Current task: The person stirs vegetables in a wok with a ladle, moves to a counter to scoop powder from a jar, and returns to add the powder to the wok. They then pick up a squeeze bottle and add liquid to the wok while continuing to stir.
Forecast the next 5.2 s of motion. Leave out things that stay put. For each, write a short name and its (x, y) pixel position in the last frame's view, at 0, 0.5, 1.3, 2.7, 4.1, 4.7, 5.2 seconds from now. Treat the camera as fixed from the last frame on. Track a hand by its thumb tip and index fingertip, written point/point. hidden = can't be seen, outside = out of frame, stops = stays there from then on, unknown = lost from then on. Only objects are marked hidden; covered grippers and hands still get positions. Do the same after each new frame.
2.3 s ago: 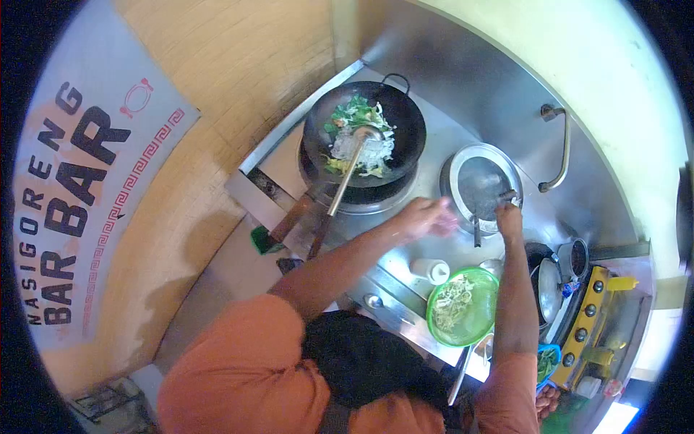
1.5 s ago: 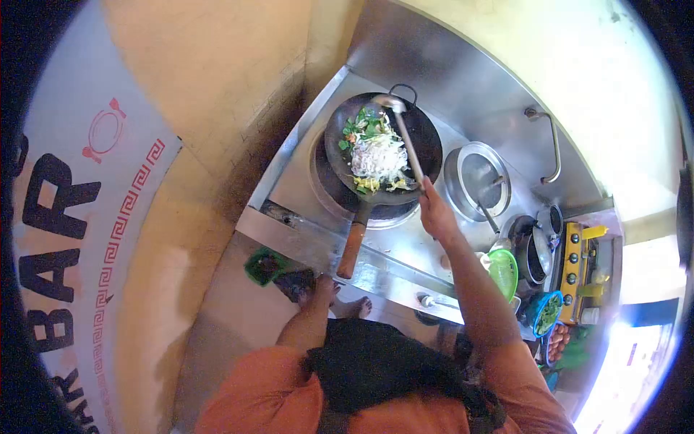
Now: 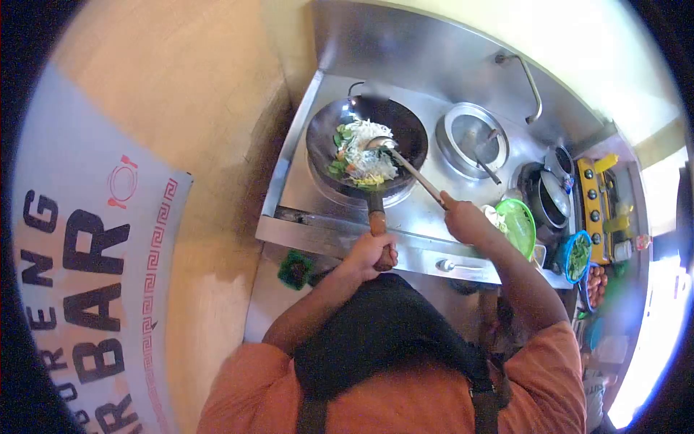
long metal ladle with wooden grip: (413, 173) (400, 169) (396, 178) (356, 163) (418, 180) (380, 175) (383, 170)
left hand: (394, 232)/(390, 237) (375, 225)/(373, 229) (370, 227)/(365, 234) (363, 221)/(359, 225) (368, 224)/(365, 229) (355, 217)/(355, 223) (379, 233)/(375, 240)
right hand: (452, 212)/(447, 192) (434, 210)/(429, 192) (446, 225)/(442, 203) (386, 204)/(386, 187) (469, 212)/(456, 194) (412, 210)/(411, 193) (423, 202)/(419, 192)

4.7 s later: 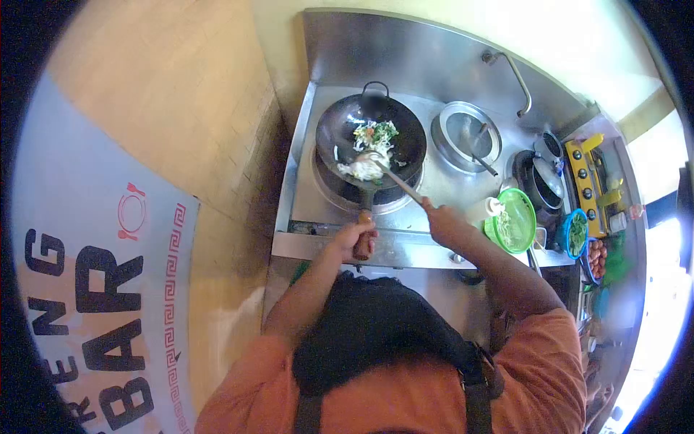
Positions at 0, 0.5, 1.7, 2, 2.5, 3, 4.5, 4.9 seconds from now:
black wok with wooden handle: (371, 141) (378, 156) (369, 145) (368, 144) (369, 144) (373, 157) (372, 157) (374, 147)
long metal ladle with wooden grip: (399, 181) (404, 175) (423, 176) (419, 181) (402, 141) (413, 181) (419, 184) (428, 185)
left hand: (374, 223)/(373, 229) (403, 236)/(400, 242) (384, 229)/(379, 231) (375, 230)/(371, 232) (375, 226)/(370, 229) (402, 237)/(399, 244) (404, 236)/(400, 241) (391, 230)/(387, 234)
right hand: (429, 211)/(426, 194) (441, 202)/(435, 193) (463, 203)/(454, 186) (454, 208)/(452, 197) (426, 179)/(424, 166) (456, 215)/(448, 200) (458, 221)/(451, 205) (464, 211)/(454, 198)

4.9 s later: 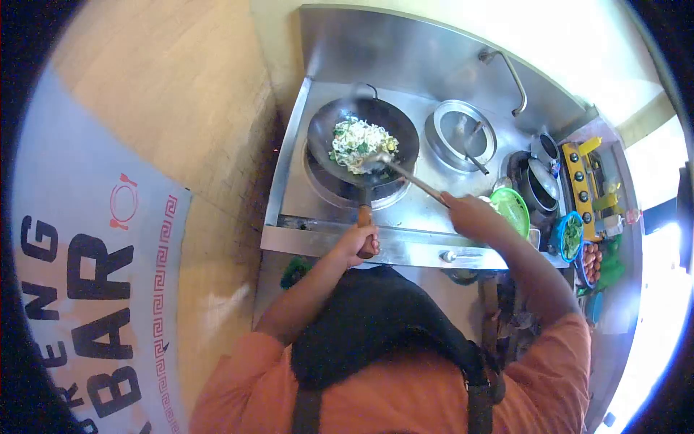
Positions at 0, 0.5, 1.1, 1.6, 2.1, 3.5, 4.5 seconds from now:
black wok with wooden handle: (363, 142) (377, 146) (375, 145) (367, 163) (360, 144) (364, 152) (370, 145)
long metal ladle with wooden grip: (415, 181) (421, 163) (396, 147) (412, 177) (413, 167) (402, 169) (447, 165)
left hand: (378, 226)/(374, 229) (373, 223)/(370, 228) (369, 221)/(366, 225) (391, 247)/(388, 252) (376, 227)/(371, 230) (387, 233)/(384, 238) (395, 222)/(391, 228)
right hand: (452, 208)/(443, 194) (454, 193)/(448, 189) (406, 179)/(411, 161) (455, 205)/(445, 189) (454, 200)/(445, 182) (439, 199)/(430, 187) (499, 186)/(483, 169)

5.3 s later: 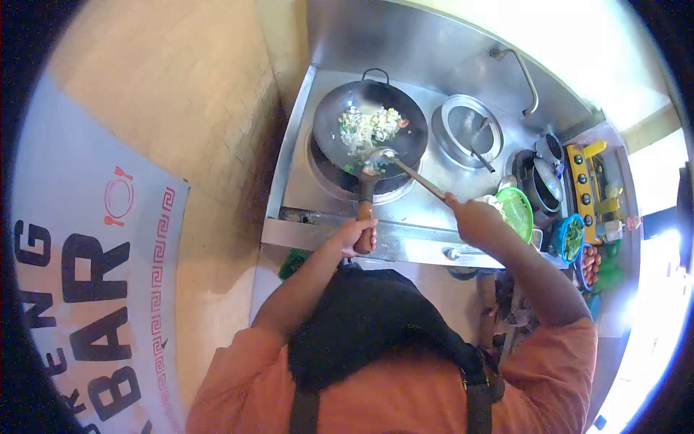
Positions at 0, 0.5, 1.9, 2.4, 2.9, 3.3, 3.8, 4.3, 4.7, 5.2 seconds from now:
black wok with wooden handle: (370, 130) (368, 138) (369, 133) (370, 127) (370, 127) (372, 138) (370, 146) (367, 131) stops
long metal ladle with wooden grip: (418, 178) (420, 178) (413, 155) (422, 149) (405, 123) (417, 178) (421, 163) (415, 150) (381, 157) (455, 159)
left hand: (376, 218)/(374, 222) (394, 222)/(390, 228) (382, 223)/(378, 225) (409, 139)/(425, 160) (384, 196)/(364, 179) (389, 222)/(385, 229) (386, 228)/(384, 232) (368, 221)/(365, 222) (364, 214)/(362, 217) (383, 218)/(381, 222)
right hand: (461, 209)/(449, 192) (471, 218)/(458, 195) (450, 195)/(440, 175) (451, 209)/(450, 185) (431, 168)/(425, 140) (458, 217)/(444, 192) (475, 198)/(459, 178) (449, 191)/(443, 174) (417, 199)/(409, 175) (506, 188)/(485, 164)

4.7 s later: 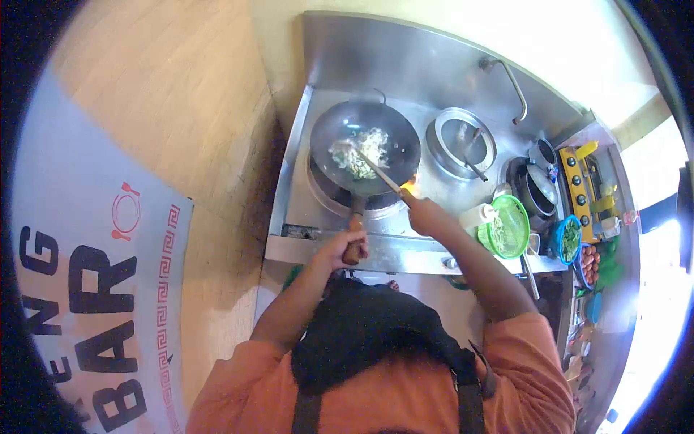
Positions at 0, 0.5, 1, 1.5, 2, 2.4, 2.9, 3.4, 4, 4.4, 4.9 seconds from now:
long metal ladle with wooden grip: (378, 173) (449, 170) (405, 170) (410, 180) (403, 174) (412, 184) (391, 167) (375, 159) (408, 208) (381, 199) hidden
left hand: (364, 228)/(362, 231) (383, 231)/(381, 234) (372, 235)/(367, 235) (368, 231)/(365, 233) (388, 238)/(384, 244) (380, 233)/(378, 235) (372, 230)/(369, 234) (388, 232)/(385, 236) (340, 268)/(349, 274) (355, 272)/(358, 277) (377, 284)/(365, 286)
right hand: (414, 211)/(406, 189) (497, 194)/(477, 174) (428, 204)/(424, 193) (446, 212)/(435, 193) (441, 209)/(433, 195) (446, 226)/(439, 206) (417, 203)/(416, 186) (416, 194)/(406, 173) (435, 239)/(434, 219) (420, 242)/(424, 222) (381, 408)/(393, 401)

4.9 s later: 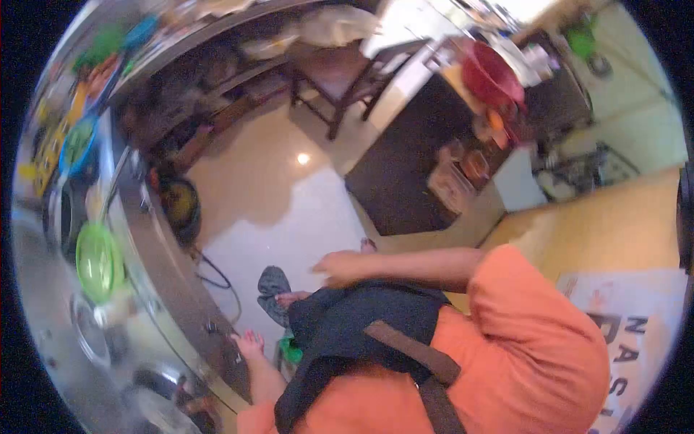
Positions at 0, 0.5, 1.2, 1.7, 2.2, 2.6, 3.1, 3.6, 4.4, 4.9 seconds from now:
long metal ladle with wooden grip: hidden hidden hidden hidden hidden (174, 383) (174, 383) (177, 384) (145, 386) (150, 406)
handful of pink meat pieces: hidden hidden hidden (438, 153) (455, 160) (253, 243) (154, 410) (154, 410) hidden hidden
left hand: (229, 332)/(242, 329) (324, 250)/(312, 248) (339, 346)/(336, 350) (329, 317)/(326, 318) (316, 338)/(318, 340) (281, 373)/(281, 371) (352, 378)/(354, 371) (259, 360)/(259, 353) (230, 387)/(227, 376) (163, 407)/(166, 405)
right hand: (327, 286)/(313, 269) (462, 144)/(459, 135) (440, 141)/(439, 138) (451, 132)/(450, 132) (466, 153)/(468, 158) (230, 297)/(247, 290) (143, 431)/(138, 426) (182, 398)/(166, 397) (134, 384)/(132, 392) (130, 411)/(130, 414)

